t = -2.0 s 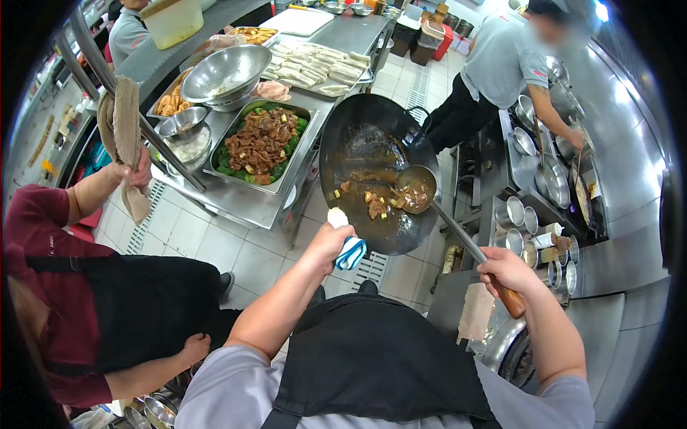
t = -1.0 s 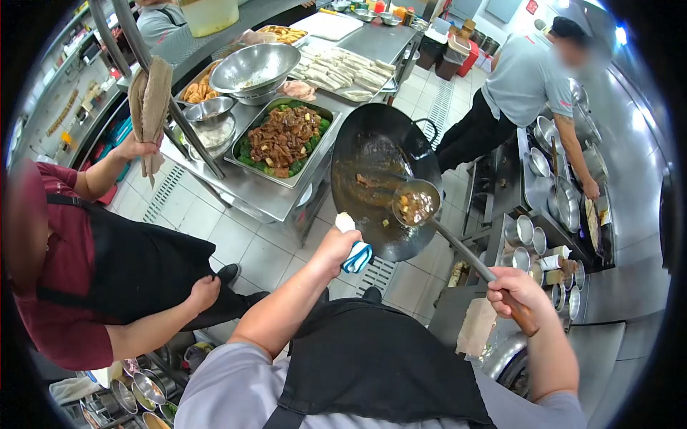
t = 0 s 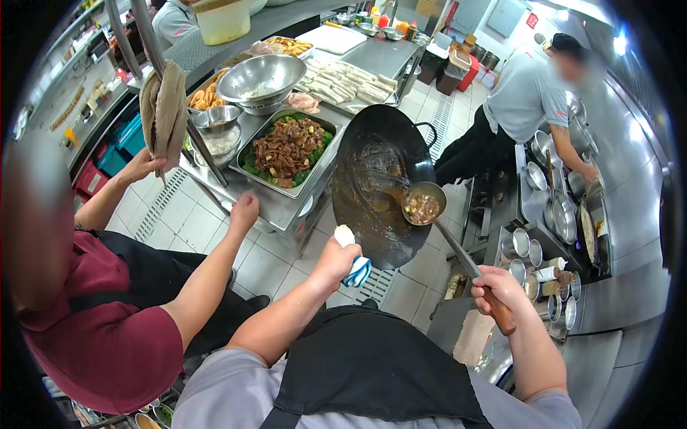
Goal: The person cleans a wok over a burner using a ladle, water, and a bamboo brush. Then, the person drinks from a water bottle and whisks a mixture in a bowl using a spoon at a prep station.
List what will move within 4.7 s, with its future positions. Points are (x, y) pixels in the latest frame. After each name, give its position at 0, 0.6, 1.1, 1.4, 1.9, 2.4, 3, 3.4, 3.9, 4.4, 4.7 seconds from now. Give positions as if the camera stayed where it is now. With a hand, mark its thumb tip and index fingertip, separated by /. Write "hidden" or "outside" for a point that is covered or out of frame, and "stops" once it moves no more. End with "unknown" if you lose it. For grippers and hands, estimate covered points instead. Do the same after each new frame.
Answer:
black wok: (383, 186) (380, 194) (385, 210) (381, 205) (372, 198) (379, 194) (465, 258) (514, 357) (520, 391) stops
steel ladle with wooden handle: (453, 242) (382, 163) (329, 143) (326, 138) (337, 145) (353, 147) (490, 318) (496, 411) outside outside outside
blue and white striped cloth: (355, 267) (349, 261) (349, 276) (345, 274) (339, 274) (342, 268) (401, 333) (490, 378) (510, 392) (489, 360) (490, 361)
left hand: (358, 250)/(360, 244) (352, 243)/(356, 246) (356, 256)/(360, 260) (351, 253)/(354, 253) (342, 254)/(345, 252) (345, 248)/(350, 248) (420, 316)/(421, 323) (498, 369)/(497, 371) (514, 387)/(513, 390) (482, 364)/(490, 354) (493, 374)/(508, 366)
right hand: (478, 279)/(469, 274) (422, 214)/(402, 200) (350, 184)/(344, 178) (355, 180)/(352, 154) (372, 195)/(368, 161) (374, 193)/(360, 178) (437, 384)/(439, 391) outside outside outside outside

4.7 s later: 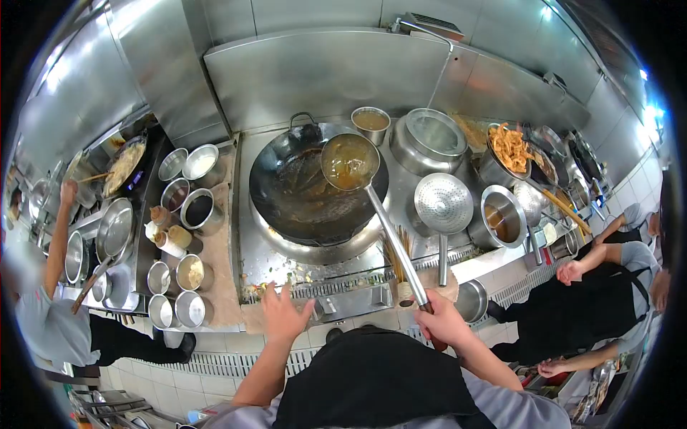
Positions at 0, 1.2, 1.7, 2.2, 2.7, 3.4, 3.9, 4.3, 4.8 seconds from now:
black wok: (318, 184) (318, 184) (318, 184) (318, 184) (318, 184) (319, 185) (343, 182) (336, 182) (321, 187)
steel ladle with wooden handle: (383, 219) (425, 131) (400, 123) (460, 154) (450, 164) (438, 186) (463, 157) (476, 151) (441, 213)
left hand: (311, 301)/(292, 284) (420, 340)/(426, 142) (388, 327)/(376, 298) (308, 328)/(305, 314) (319, 288)/(314, 271) (351, 245)/(335, 249) (405, 224)/(381, 230) (399, 224)/(376, 227) (342, 240)/(326, 241)
right hand: (416, 315)/(413, 301) (456, 177)/(454, 171) (407, 139)/(407, 141) (463, 174)/(462, 178) (471, 183)/(462, 183) (446, 245)/(445, 221) (455, 176)/(452, 172) (469, 157)/(472, 160) (439, 232)/(444, 240)

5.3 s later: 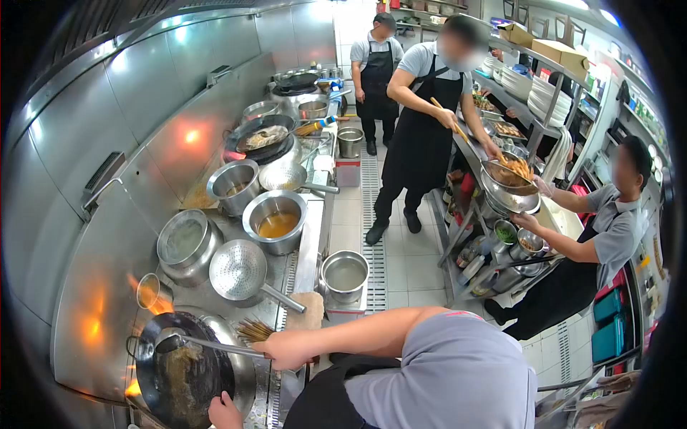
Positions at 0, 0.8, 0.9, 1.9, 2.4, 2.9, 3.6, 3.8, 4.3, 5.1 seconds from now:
steel ladle with wooden handle: (209, 344) (181, 237) (182, 234) (174, 253) (149, 287) (202, 328) (207, 408) (194, 411) outside outside
bamboo wok brush: (258, 332) (258, 332) (258, 332) (258, 332) (258, 332) (258, 332) (258, 332) (265, 337) (180, 341) (174, 370)
left hand: (221, 391)/(222, 402) (223, 393)/(226, 404) (224, 394)/(226, 404) (227, 408)/(210, 407) (222, 393)/(223, 400) (222, 391)/(218, 391) outside/(214, 421) outside outside outside
right hand: (278, 359)/(258, 348) (226, 258)/(227, 253) (219, 250)/(219, 244) (194, 246)/(196, 247) (189, 258)/(187, 269) (232, 355)/(232, 354) (258, 369)/(259, 355) (290, 346)/(280, 329) (206, 338)/(196, 331) (178, 360)/(167, 363)

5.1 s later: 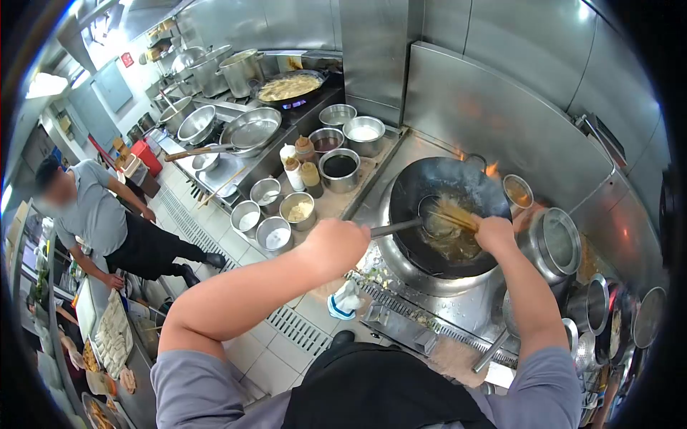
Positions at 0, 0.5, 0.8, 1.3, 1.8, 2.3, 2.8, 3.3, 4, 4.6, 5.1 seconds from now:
steel ladle with wooden handle: (401, 226) (402, 235) (407, 241) (472, 233) (507, 309) (463, 322) stops
bamboo wok brush: (459, 218) (526, 188) (540, 213) (542, 260) (540, 257) (426, 177) (411, 197) (427, 181) (470, 215) (441, 201) (442, 180)
left hand: (349, 247)/(360, 229) (322, 248)/(314, 246) (336, 278)/(326, 278) (378, 269)/(369, 266) (448, 330)/(458, 318) (371, 326)/(376, 311) (326, 323)/(326, 313) (405, 267)/(413, 250) (428, 279)/(427, 279) (416, 288)/(427, 264) (410, 290)/(424, 264)
right hand: (476, 236)/(472, 217) (505, 235)/(520, 213) (520, 256)/(542, 235) (524, 304)/(545, 284) (527, 311)/(545, 300) (431, 204)/(435, 192) (436, 219)/(434, 201) (438, 205)/(439, 198) (474, 231)/(478, 232) (452, 216)/(455, 217) (447, 207)/(449, 208)

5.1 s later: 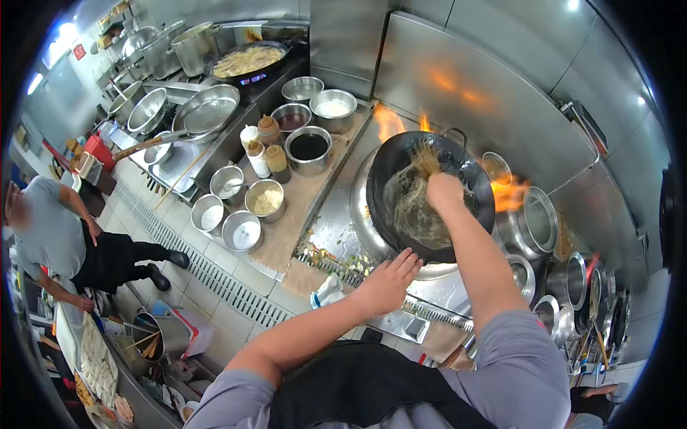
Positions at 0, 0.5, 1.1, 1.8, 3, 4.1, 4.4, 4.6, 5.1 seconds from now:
black wok: (430, 197) (432, 195) (428, 197) (431, 199) (431, 199) (429, 198) (411, 203) (409, 203) (433, 198)
blue and white striped cloth: (327, 293) (327, 293) (327, 293) hidden (352, 291) (397, 262) (363, 268) (351, 262) (368, 258)
bamboo wok brush: (428, 163) (424, 165) (402, 189) (451, 192) (460, 227) (466, 244) (437, 288) (432, 297) (440, 306)
left hand: (404, 287)/(417, 258) (408, 301)/(420, 273) (404, 281)/(412, 254) (339, 292)/(333, 278) (358, 262)/(379, 272) (416, 250)/(420, 253) (394, 262)/(395, 261) (389, 264)/(389, 260) (422, 266)/(421, 258)
right hand: (435, 192)/(436, 193) (435, 181)/(436, 182) (428, 218)/(431, 210) (461, 207)/(468, 200) (472, 254)/(470, 252) (486, 278)/(489, 254) (450, 338)/(464, 309) (444, 349)/(460, 320) (448, 350)/(460, 327)

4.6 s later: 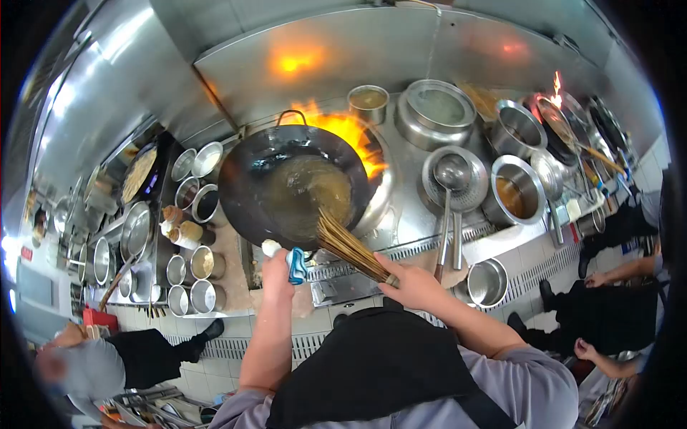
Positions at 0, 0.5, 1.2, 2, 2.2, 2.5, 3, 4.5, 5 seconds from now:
black wok: (293, 188) (302, 170) (310, 153) (320, 168) (320, 168) (320, 168) (320, 168) hidden hidden
blue and white striped cloth: (293, 264) (300, 252) (303, 248) (331, 234) (316, 282) (316, 285) (304, 274) hidden hidden
bamboo wok brush: (353, 248) (377, 249) (325, 218) (407, 229) (409, 233) (409, 233) (409, 233) hidden hidden
left hand: (284, 249)/(285, 245) (297, 234)/(292, 228) (318, 240)/(304, 234) (296, 223)/(302, 228) (291, 272)/(281, 270) (292, 296)/(278, 287) (332, 426)/(324, 423) outside outside
right hand: (383, 287)/(379, 252) (399, 283)/(400, 255) (363, 238)/(350, 209) (400, 259)/(404, 233) (368, 309)/(370, 306) (387, 300)/(387, 301) (402, 282)/(397, 286) outside outside

